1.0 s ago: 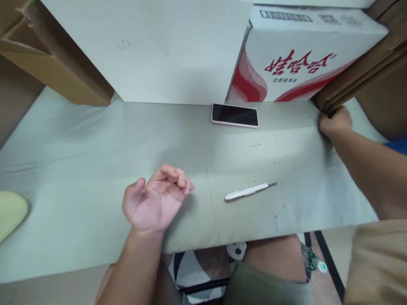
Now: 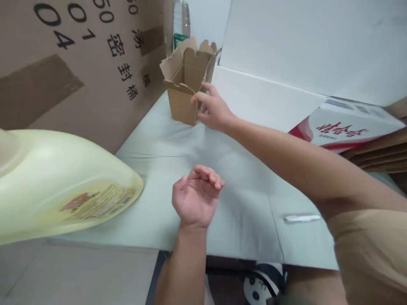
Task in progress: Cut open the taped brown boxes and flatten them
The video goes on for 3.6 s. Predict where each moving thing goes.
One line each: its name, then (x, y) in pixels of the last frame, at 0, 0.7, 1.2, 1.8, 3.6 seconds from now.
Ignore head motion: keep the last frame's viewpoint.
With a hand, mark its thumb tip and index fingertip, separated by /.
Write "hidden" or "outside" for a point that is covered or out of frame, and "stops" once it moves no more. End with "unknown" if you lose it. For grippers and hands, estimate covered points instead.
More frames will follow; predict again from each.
small taped brown cardboard box: (186, 86) (244, 190) (287, 222) (284, 222) (252, 199)
left hand: (187, 172)/(204, 177) (175, 174)/(181, 167) (249, 187)/(253, 187) (250, 185)/(263, 186) unknown
right hand: (200, 114)/(192, 106) (303, 237)/(299, 247) (324, 238)/(392, 226) (334, 258)/(318, 235) (300, 249)/(290, 235)

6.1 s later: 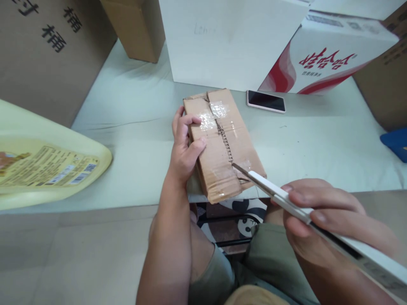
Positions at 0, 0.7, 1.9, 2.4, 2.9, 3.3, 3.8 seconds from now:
white utility knife: (318, 225) (301, 232) (298, 239) (288, 181) (286, 165) (287, 157) (287, 157)
small taped brown cardboard box: (223, 146) (223, 146) (223, 146) (220, 145) (216, 144) (228, 131) (226, 130)
right hand: (279, 216)/(287, 221) (265, 209)/(267, 214) (277, 233)/(272, 233) unknown

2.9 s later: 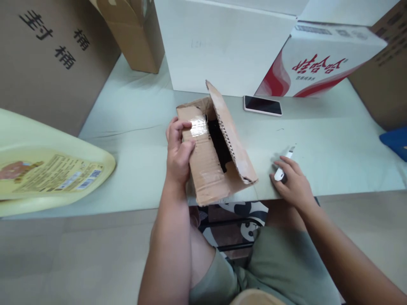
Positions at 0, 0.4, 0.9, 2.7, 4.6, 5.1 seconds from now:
small taped brown cardboard box: (213, 148) (227, 135) (224, 134) (226, 149) (373, 77) (355, 84)
left hand: (193, 140)/(188, 128) (199, 133)/(197, 129) (176, 131)/(186, 131) unknown
right hand: (272, 173)/(272, 164) (261, 177)/(258, 167) (249, 163)/(251, 146) (309, 175)/(294, 174) (356, 97)/(345, 102) (330, 102)/(325, 104)

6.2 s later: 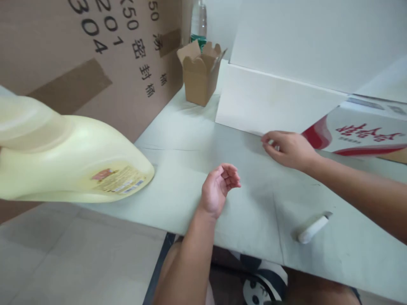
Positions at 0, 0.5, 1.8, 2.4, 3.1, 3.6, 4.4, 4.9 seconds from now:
white utility knife: (314, 228) (314, 228) (314, 228) (314, 228) (314, 228) (314, 228) (314, 228) (321, 236)
small taped brown cardboard box: (201, 74) hidden (301, 223) (287, 232) (272, 197) (272, 194) (252, 198) (250, 194)
left hand: (225, 168)/(235, 173) (202, 160)/(216, 165) (264, 181)/(264, 179) (268, 190)/(278, 189) unknown

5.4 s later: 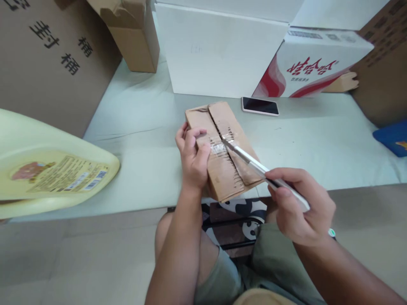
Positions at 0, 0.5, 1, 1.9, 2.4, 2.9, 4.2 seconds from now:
white utility knife: (264, 172) (267, 189) (265, 178) (263, 170) stops
small taped brown cardboard box: (225, 151) (225, 151) (225, 151) (228, 145) (228, 145) (230, 146) (257, 135)
left hand: (204, 145)/(203, 134) (204, 146)/(205, 135) (205, 144)/(203, 134) (210, 138)/(210, 129) (213, 137)/(210, 129) (213, 136)/(210, 129) (242, 163)/(223, 146)
right hand: (276, 191)/(265, 182) (262, 191)/(251, 181) unknown

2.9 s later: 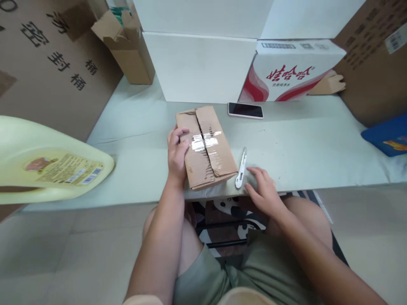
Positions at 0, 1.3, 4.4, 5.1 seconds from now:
small taped brown cardboard box: (206, 147) (233, 136) outside (332, 87)
left hand: (187, 138)/(187, 132) (215, 162)/(203, 147) (176, 136)/(178, 136) (165, 135)/(169, 134)
right hand: (246, 182)/(244, 170) (248, 158)/(271, 133) (380, 133)/(380, 139) (306, 130)/(308, 130)

